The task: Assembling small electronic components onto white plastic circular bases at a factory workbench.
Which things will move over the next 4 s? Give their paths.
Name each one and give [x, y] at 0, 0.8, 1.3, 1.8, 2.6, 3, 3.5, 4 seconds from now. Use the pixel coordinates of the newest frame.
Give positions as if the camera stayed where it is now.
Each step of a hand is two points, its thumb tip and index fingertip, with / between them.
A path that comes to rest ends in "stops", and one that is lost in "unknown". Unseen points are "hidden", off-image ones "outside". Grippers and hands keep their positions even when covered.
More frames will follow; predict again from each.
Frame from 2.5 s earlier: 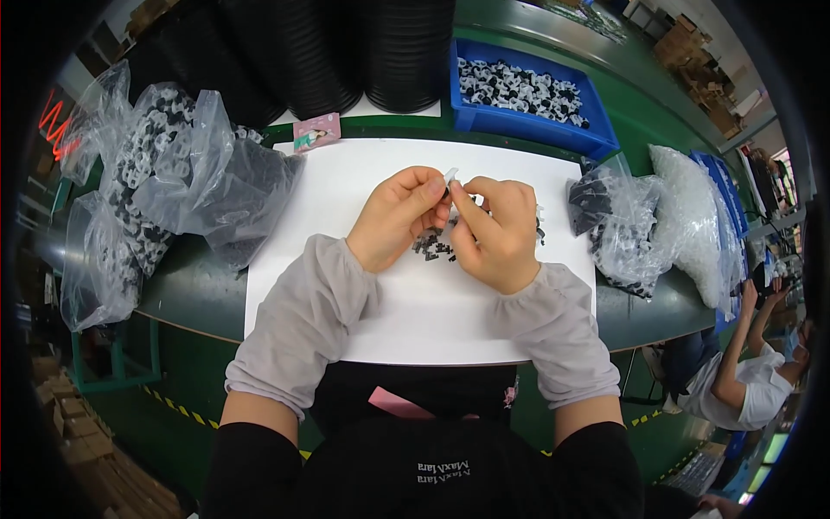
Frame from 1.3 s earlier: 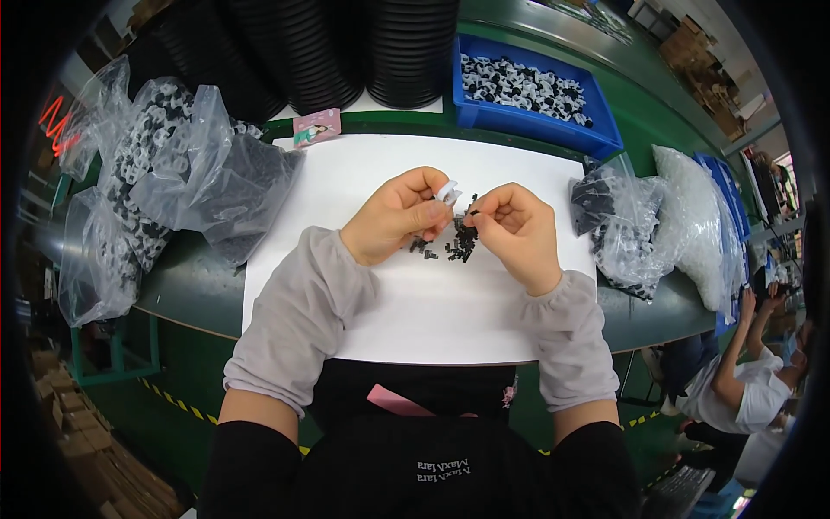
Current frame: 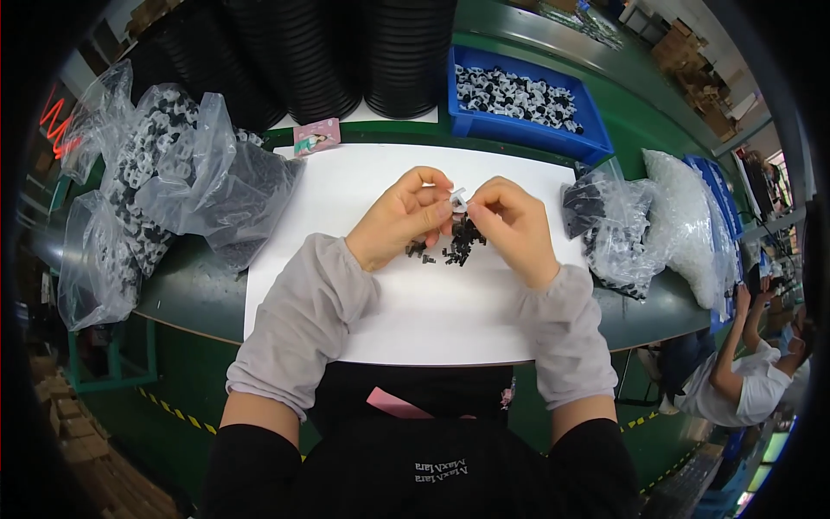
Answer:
white plastic base with black cap: hidden [522, 215] [445, 190] [429, 176] [441, 199] [443, 202] [434, 216] [417, 212]
left hand: [448, 207]/[448, 195] [440, 185]/[448, 187] [442, 188]/[449, 188] [418, 163]/[428, 170] [443, 198]/[438, 194] [445, 203]/[440, 198] [435, 190]/[437, 210] [432, 195]/[422, 215]
right hand: [475, 206]/[472, 204] [519, 225]/[524, 210] [491, 195]/[493, 187] [476, 205]/[479, 201] [461, 200]/[456, 197] [457, 204]/[457, 191] [454, 213]/[451, 206] [465, 213]/[459, 205]

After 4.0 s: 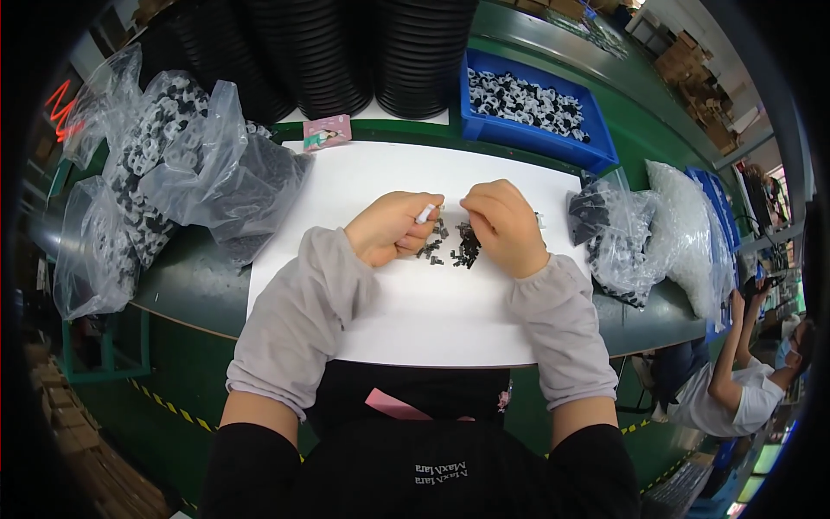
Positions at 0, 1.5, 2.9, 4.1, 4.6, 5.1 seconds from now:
white plastic base with black cap: [425, 213] [467, 196] [460, 196] [439, 176] [450, 185] [441, 188]
small black component: hidden hidden hidden hidden [479, 212] [471, 191]
left hand: [441, 196]/[431, 216] [450, 188]/[464, 185] [442, 183]/[457, 192] [424, 171]/[441, 180] [441, 183]/[454, 190] [432, 186]/[447, 192]
right hand: [472, 215]/[467, 207] [475, 204]/[478, 196] [476, 218]/[469, 197] [481, 208]/[485, 209] [483, 209]/[485, 206] [475, 204]/[478, 198]

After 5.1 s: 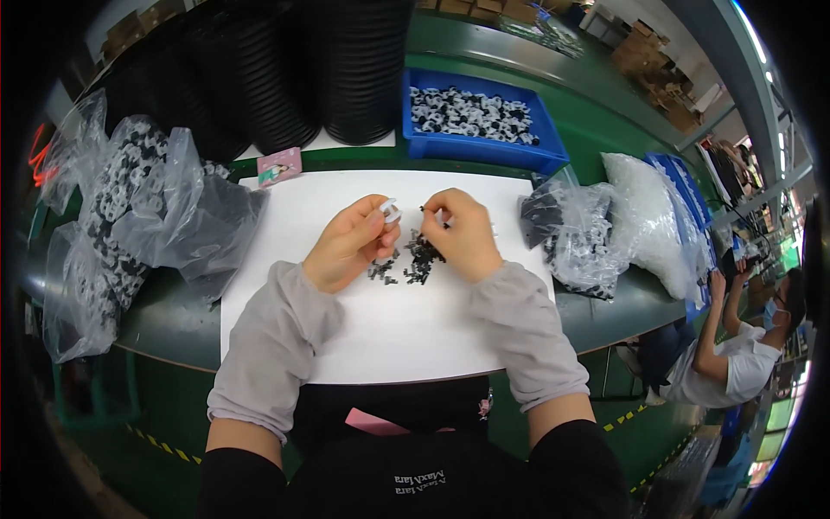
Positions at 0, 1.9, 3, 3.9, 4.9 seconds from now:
left hand: [379, 209]/[396, 213] [386, 195]/[388, 195] [433, 263]/[435, 236] [277, 288]/[281, 276] [312, 290]/[311, 252]
right hand: [428, 221]/[430, 215] [434, 210]/[438, 203] [516, 200]/[515, 189] [565, 228]/[585, 209] [624, 181]/[619, 176]

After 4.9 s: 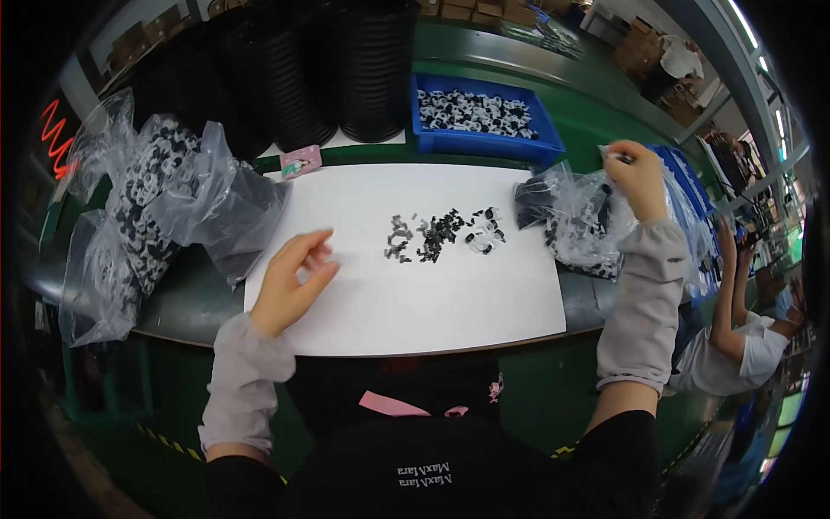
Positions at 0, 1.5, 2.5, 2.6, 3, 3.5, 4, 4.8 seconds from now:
handful of black and white plastic bases: [617, 156] [371, 219] [371, 219] [371, 219] [371, 219] hidden hidden hidden
handful of black and white plastic bases: hidden hidden [596, 213] [597, 214] [613, 167] [350, 226] hidden hidden
left hand: [329, 269]/[329, 235] [312, 199]/[312, 183] [344, 186]/[349, 177] [332, 192]/[336, 184] [333, 185]/[339, 177] [329, 189]/[350, 181] [343, 230]/[330, 229] [380, 181]/[387, 182]
right hand: [609, 163]/[605, 159] [535, 218]/[547, 185] [583, 224]/[577, 210] [585, 211]/[584, 201] [614, 186]/[605, 168] [353, 230]/[339, 218] [373, 203]/[360, 189] [421, 215]/[425, 214]

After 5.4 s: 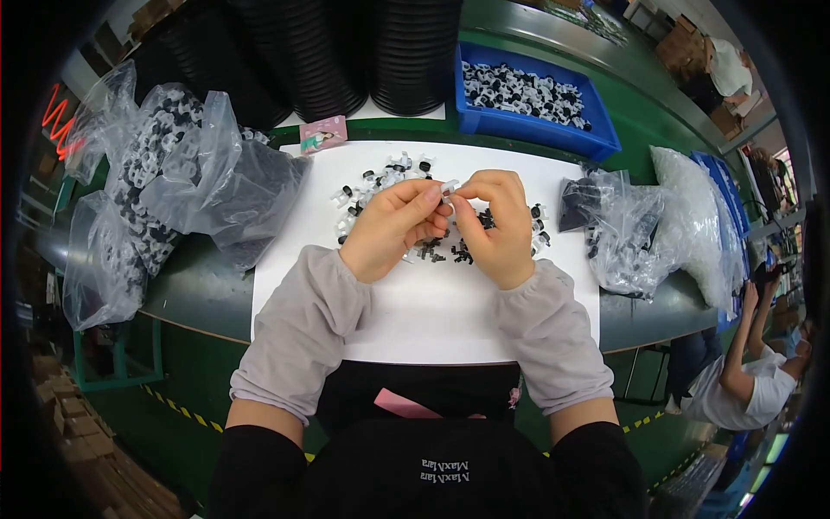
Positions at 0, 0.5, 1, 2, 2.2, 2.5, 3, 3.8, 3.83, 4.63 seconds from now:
white plastic base with black cap: [449, 191] [449, 191] [441, 191] [427, 181] [441, 195] [451, 202] [451, 205] hidden hidden hidden
left hand: [429, 187]/[446, 191] [429, 189]/[447, 195] [434, 198]/[437, 191] [414, 182]/[430, 183] [427, 197]/[441, 199] [443, 210]/[446, 206] [446, 214]/[442, 207] [383, 153]/[408, 156] [383, 152]/[409, 156] [438, 194]/[436, 178]
right hand: [460, 201]/[465, 193] [464, 208]/[459, 192] [470, 224]/[451, 199] [473, 243]/[473, 237] [474, 218]/[472, 207] [470, 219]/[469, 208] [467, 222]/[462, 208] [522, 111]/[518, 111] [514, 122]/[512, 122] [456, 195]/[458, 181]

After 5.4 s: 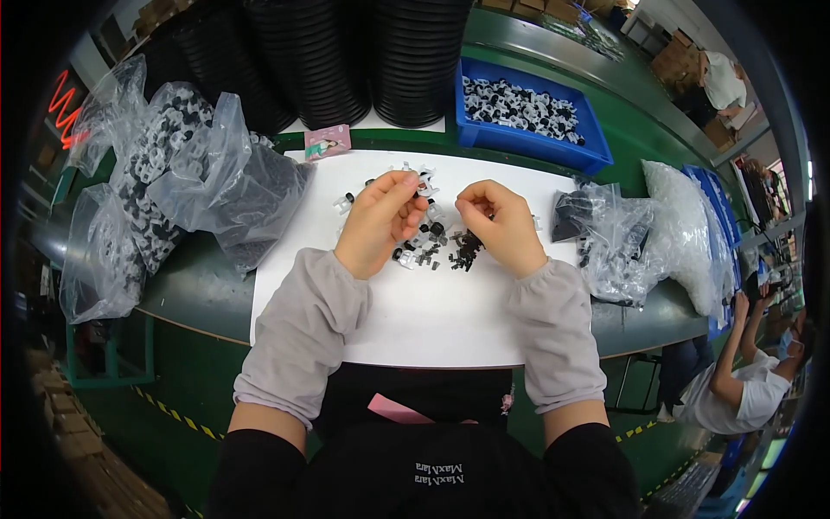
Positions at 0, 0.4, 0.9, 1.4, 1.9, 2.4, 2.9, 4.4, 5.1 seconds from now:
white plastic base with black cap: [425, 186] [438, 197] [443, 204] [435, 197] [430, 206] [444, 205] [447, 200] [446, 203] [432, 190]
left hand: [410, 177]/[419, 185] [422, 185]/[433, 195] [428, 191]/[441, 204] [423, 193]/[431, 199] [438, 207]/[434, 207] [434, 201]/[442, 207] [436, 204]/[442, 200] [433, 205]/[442, 203] [422, 187]/[435, 197]
right hand: [463, 210]/[461, 206] [458, 210]/[457, 201] [454, 219]/[451, 205] [460, 231]/[437, 202] [454, 226]/[451, 202] [459, 215]/[459, 206] [462, 222]/[454, 202] [464, 230]/[451, 208] [453, 258]/[456, 259]

